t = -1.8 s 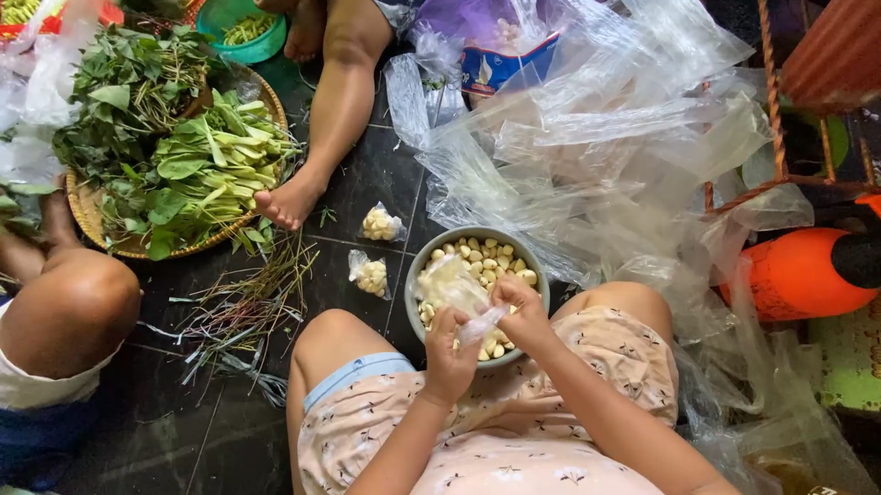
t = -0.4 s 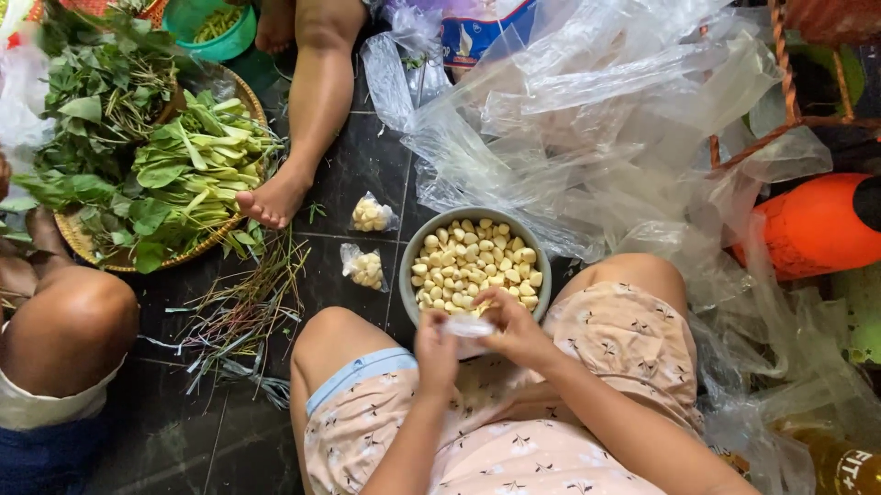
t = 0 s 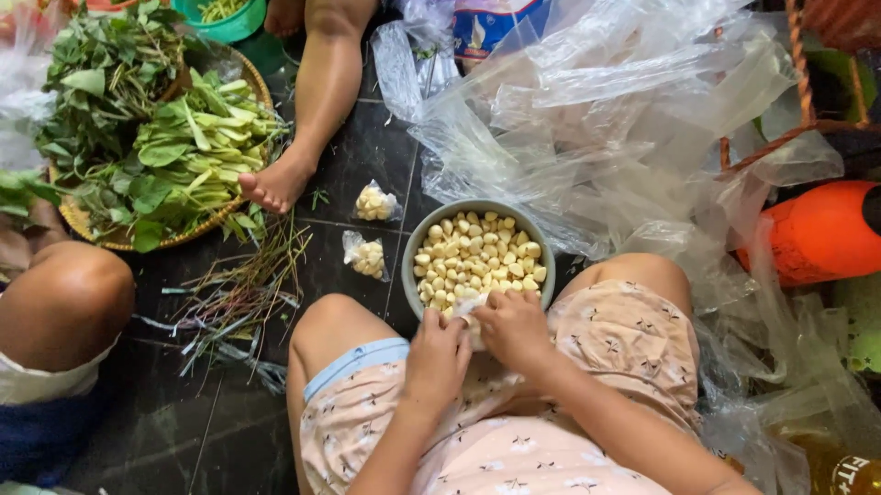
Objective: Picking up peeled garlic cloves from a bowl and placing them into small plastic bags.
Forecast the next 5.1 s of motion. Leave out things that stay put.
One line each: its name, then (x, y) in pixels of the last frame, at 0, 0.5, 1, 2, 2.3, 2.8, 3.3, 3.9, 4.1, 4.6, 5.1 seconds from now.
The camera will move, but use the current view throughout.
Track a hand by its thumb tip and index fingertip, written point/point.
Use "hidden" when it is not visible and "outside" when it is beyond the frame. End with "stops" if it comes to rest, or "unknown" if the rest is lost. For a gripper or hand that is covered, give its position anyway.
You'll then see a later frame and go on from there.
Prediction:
small clear plastic bag: (471, 313) (463, 300) (457, 293) (449, 282) (456, 282) (458, 284) (458, 283) (446, 281) (452, 279) (413, 269) (425, 277)
handful of peeled garlic cloves: hidden hidden hidden (499, 256) (505, 271) (462, 269) hidden hidden hidden hidden hidden
left hand: (472, 342)/(467, 334) (462, 327)/(461, 330) unknown
right hand: (482, 328)/(480, 322) (460, 320)/(461, 281) (451, 299)/(453, 275) (492, 233)/(487, 235) (505, 234)/(490, 241) (463, 248)/(452, 261) (470, 281)/(474, 255) (521, 247)/(520, 240) (477, 263)/(474, 247) (462, 316)/(457, 270) (462, 298)/(464, 280)

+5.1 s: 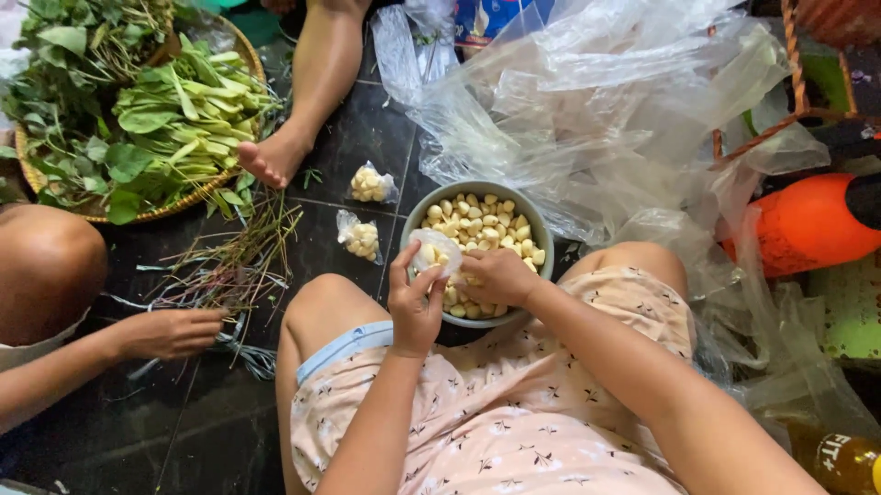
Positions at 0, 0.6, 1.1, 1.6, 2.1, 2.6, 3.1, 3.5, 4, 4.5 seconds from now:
small clear plastic bag: (435, 256) (459, 265) (451, 262) (452, 265) (448, 269) (450, 268) (452, 265) (462, 258) (478, 253) (479, 248)
handful of peeled garlic cloves: (472, 278) (507, 244) (465, 235) (466, 242) hidden hidden hidden hidden hidden hidden
left hand: (448, 273)/(445, 271) (467, 285)/(465, 284) (469, 283)/(464, 283) (471, 282)/(468, 281) (469, 283)/(468, 282) (468, 286)/(470, 287) (464, 291)/(457, 288) (461, 281)/(458, 281) (477, 278)/(483, 277) (473, 276)/(480, 277)
right hand: (463, 287)/(466, 269) (511, 210)/(489, 209) (463, 208)/(456, 220) (466, 216)/(455, 230) (453, 239)/(442, 259) (451, 249)/(451, 240) (457, 266)/(458, 243) (483, 239)/(477, 245) (499, 233)/(491, 244) (498, 235)/(490, 241)

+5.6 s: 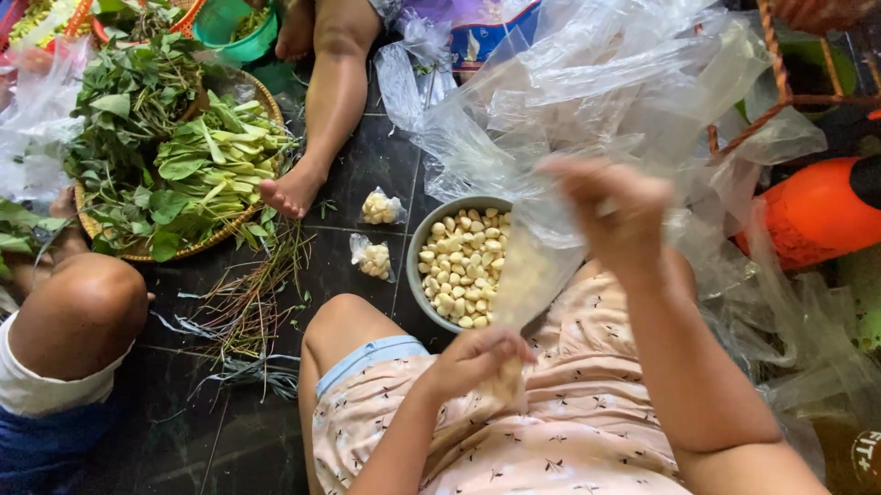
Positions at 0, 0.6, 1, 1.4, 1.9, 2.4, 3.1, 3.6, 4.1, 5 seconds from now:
small clear plastic bag: (516, 316) (471, 333) (445, 320) (472, 321) (504, 362) (488, 352) (480, 350) (479, 349) (480, 351) (365, 210)
left hand: (512, 344)/(524, 356) (473, 352)/(468, 359) (445, 340)/(460, 348) (466, 328)/(465, 321) (491, 364)/(498, 354) (492, 372)/(496, 369) (476, 351)/(487, 332) (469, 342)/(463, 332) (481, 350)/(483, 338) (394, 219)/(377, 205)
right hand: (555, 181)/(553, 175) (487, 363)/(507, 364) (497, 381)/(500, 375) (497, 333)/(490, 327) (495, 340)/(495, 331) (491, 354)/(492, 345) (483, 348)/(481, 339) (483, 339)/(471, 335) (482, 332)/(469, 316) (522, 156)/(526, 141)

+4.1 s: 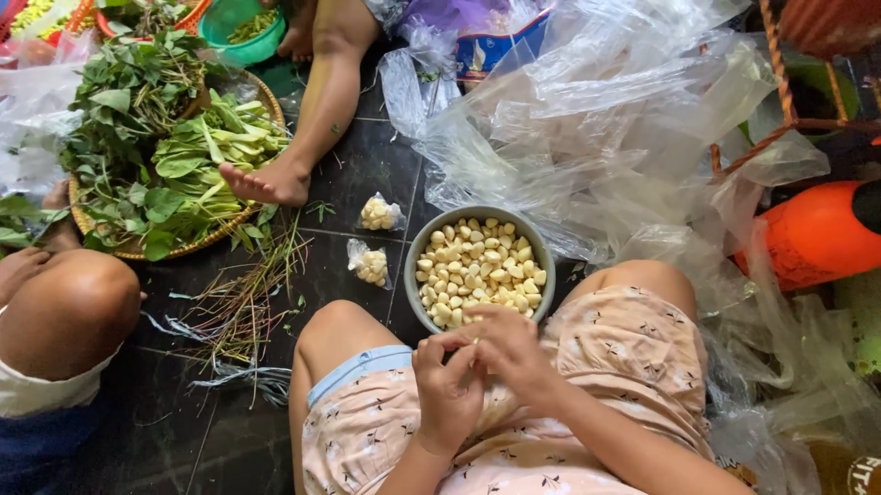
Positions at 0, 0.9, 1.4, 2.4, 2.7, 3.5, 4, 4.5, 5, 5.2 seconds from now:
small clear plastic bag: (482, 360) (369, 214) (353, 224) stops
small clear plastic bag: hidden (524, 133) (443, 241) (477, 271) (476, 285) (450, 302) (479, 296) (437, 270) (401, 259) (401, 261)
left hand: (482, 360)/(485, 348) (397, 224)/(381, 209) (470, 297)/(462, 299) (485, 319)/(483, 305) (486, 312)/(474, 300) (450, 293)/(445, 287) (484, 327)/(475, 316) (439, 300)/(450, 283) (414, 280)/(411, 274) (413, 281)/(408, 277)
right hand: (484, 341)/(471, 324) (528, 165)/(532, 150) (451, 310)/(463, 292) (496, 293)/(500, 282) (484, 289)/(481, 274) (467, 309)/(463, 297) (501, 302)/(499, 297) (463, 286)/(459, 253) (438, 314)/(434, 285) (448, 318)/(439, 296)

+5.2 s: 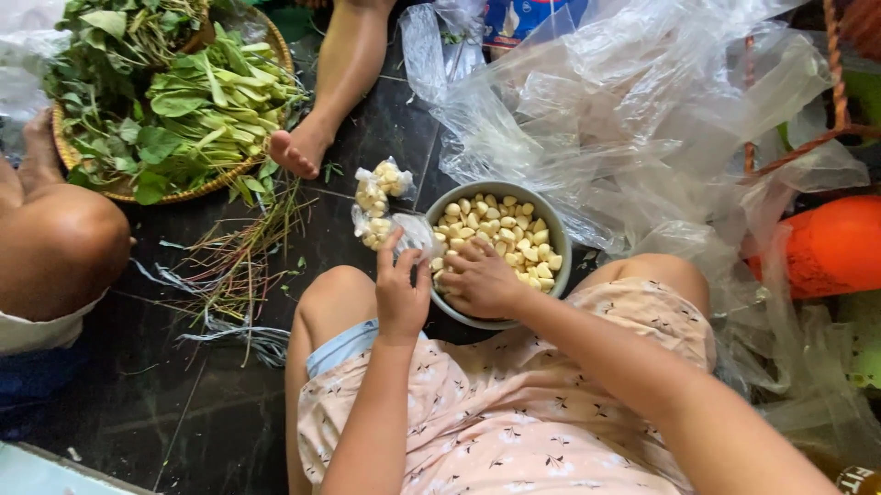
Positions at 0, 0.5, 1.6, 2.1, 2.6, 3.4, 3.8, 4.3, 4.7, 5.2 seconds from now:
small clear plastic bag: (416, 238) (431, 243) (445, 247) (475, 253) (483, 257) (486, 255) (480, 252) (482, 253) (473, 250) (467, 248)
handful of peeled garlic cloves: hidden hidden (514, 232) (510, 233) (491, 244) hidden hidden hidden hidden hidden
left hand: (426, 260)/(422, 256) (434, 258)/(434, 258) (444, 269)/(450, 260) (479, 272)/(480, 270) (482, 275)/(484, 274) (484, 274)/(485, 274) (484, 273)/(487, 274) (481, 270)/(484, 270) (474, 265)/(476, 265) (467, 262)/(469, 262)
right hand: (452, 301)/(446, 278) (465, 262)/(475, 228) (501, 225)/(501, 221) (516, 196)/(500, 211) (488, 216)/(475, 229) (486, 220)/(469, 235) (479, 238)/(467, 228) (491, 229)/(488, 211) (499, 283)/(508, 225) (492, 277)/(504, 247)

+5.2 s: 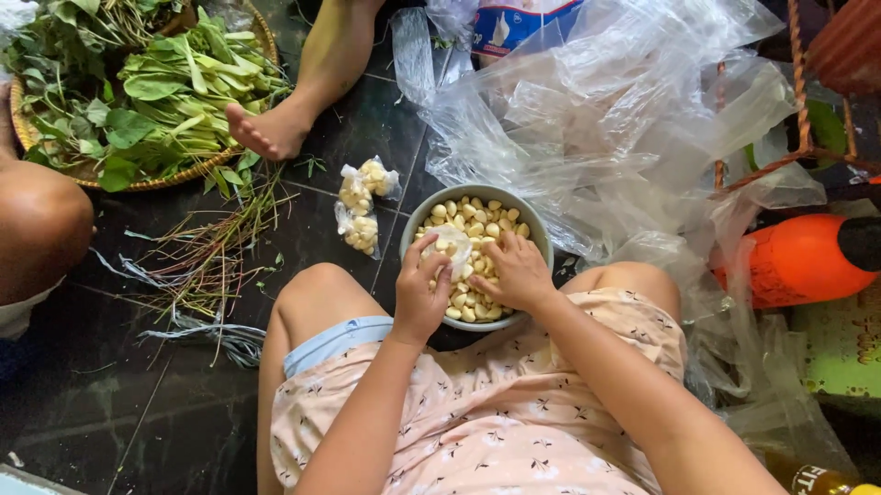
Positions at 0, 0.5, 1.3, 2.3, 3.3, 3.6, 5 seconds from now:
small clear plastic bag: (450, 250) (449, 253) (455, 246) (456, 250) (461, 250) (469, 254) (545, 314)
handful of peeled garlic cloves: hidden (483, 269) (506, 236) (465, 233) hidden hidden hidden
left hand: (450, 264)/(452, 264) (453, 265)/(454, 264) (458, 265)/(458, 261) (459, 267)/(465, 270) (468, 271)/(470, 274) (469, 275)/(472, 279) (506, 353)/(511, 368)
right hand: (472, 280)/(485, 250) (467, 277)/(478, 258) (512, 201)/(490, 205) (463, 211)/(463, 212) (493, 229)/(490, 218) (478, 263)/(479, 233) (647, 255)/(661, 252)

